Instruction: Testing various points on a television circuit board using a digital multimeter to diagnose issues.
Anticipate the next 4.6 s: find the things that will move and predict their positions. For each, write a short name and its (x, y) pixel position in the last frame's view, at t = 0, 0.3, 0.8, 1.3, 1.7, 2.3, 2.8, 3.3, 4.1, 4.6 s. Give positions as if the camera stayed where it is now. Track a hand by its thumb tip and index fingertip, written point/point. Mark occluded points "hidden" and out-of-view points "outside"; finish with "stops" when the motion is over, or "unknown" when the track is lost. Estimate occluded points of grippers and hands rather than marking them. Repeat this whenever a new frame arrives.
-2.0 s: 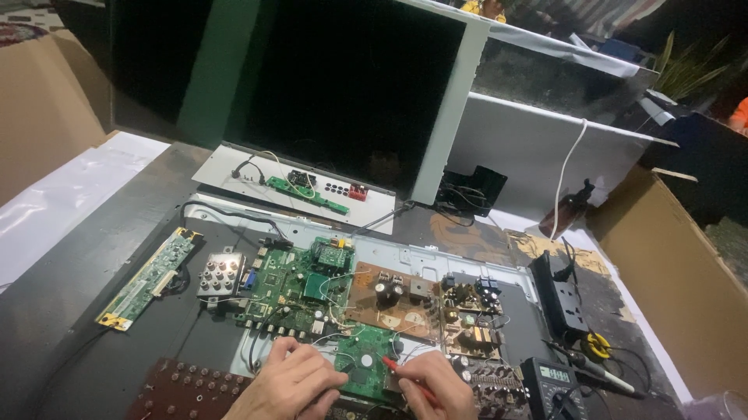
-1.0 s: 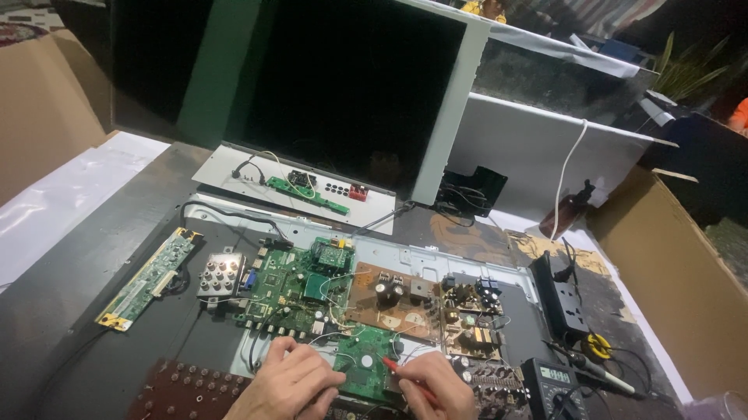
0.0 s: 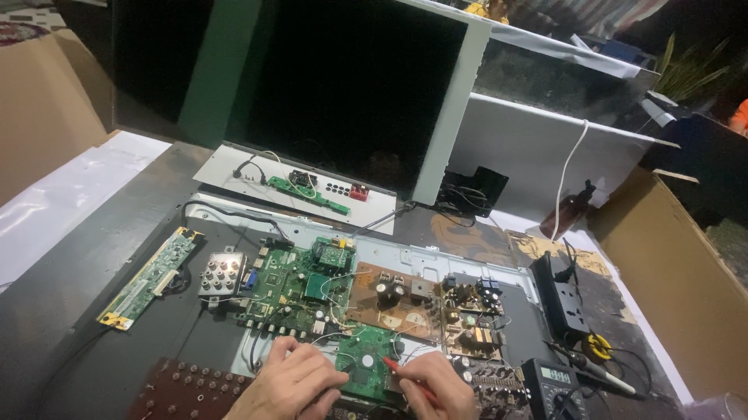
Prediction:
left hand: (342, 386)/(345, 384) (329, 380)/(335, 388) (329, 379)/(330, 391) (334, 383)/(332, 393) (336, 385)/(334, 392) (333, 383)/(330, 393) (330, 382)/(327, 395) (334, 385)/(329, 395) (337, 386)/(336, 392) (335, 385)/(330, 397)

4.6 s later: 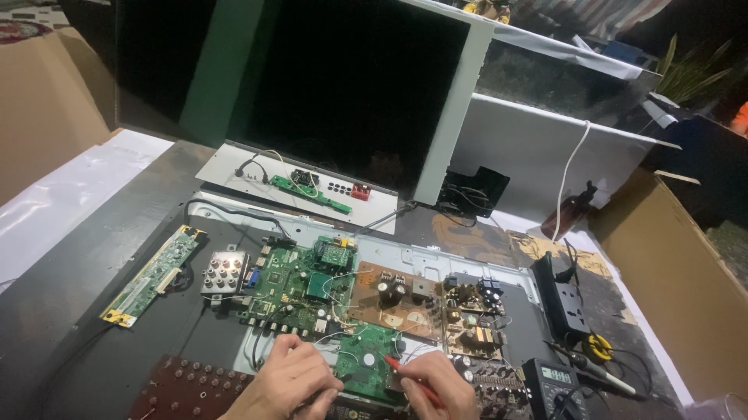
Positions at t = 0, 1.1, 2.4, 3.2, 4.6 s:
black multimeter probe: (314, 396) (307, 394) (306, 393) (311, 392) (316, 362)
left hand: (336, 384)/(332, 396) (332, 381)/(319, 399) (332, 383)/(321, 401) (337, 382)/(332, 393) (336, 354)/(338, 355)

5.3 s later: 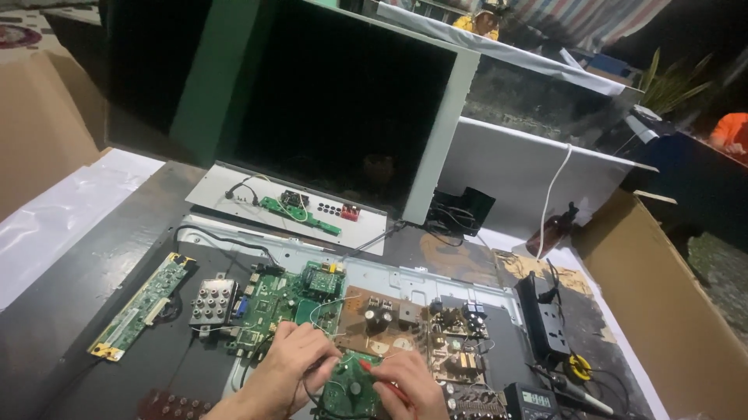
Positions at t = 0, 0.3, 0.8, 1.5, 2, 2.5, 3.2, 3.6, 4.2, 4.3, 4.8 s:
red multimeter probe: (387, 384) (385, 382) (384, 366) (382, 357) stops
right hand: (375, 384)/(369, 372) (374, 382)/(369, 373) (371, 366)/(360, 356) (368, 356)/(361, 343) (369, 355)/(361, 344) (369, 353)/(361, 347) (372, 354)/(364, 349) (372, 354)/(364, 350) (373, 354)/(364, 351) (371, 355)/(363, 354) (367, 358)/(361, 352)

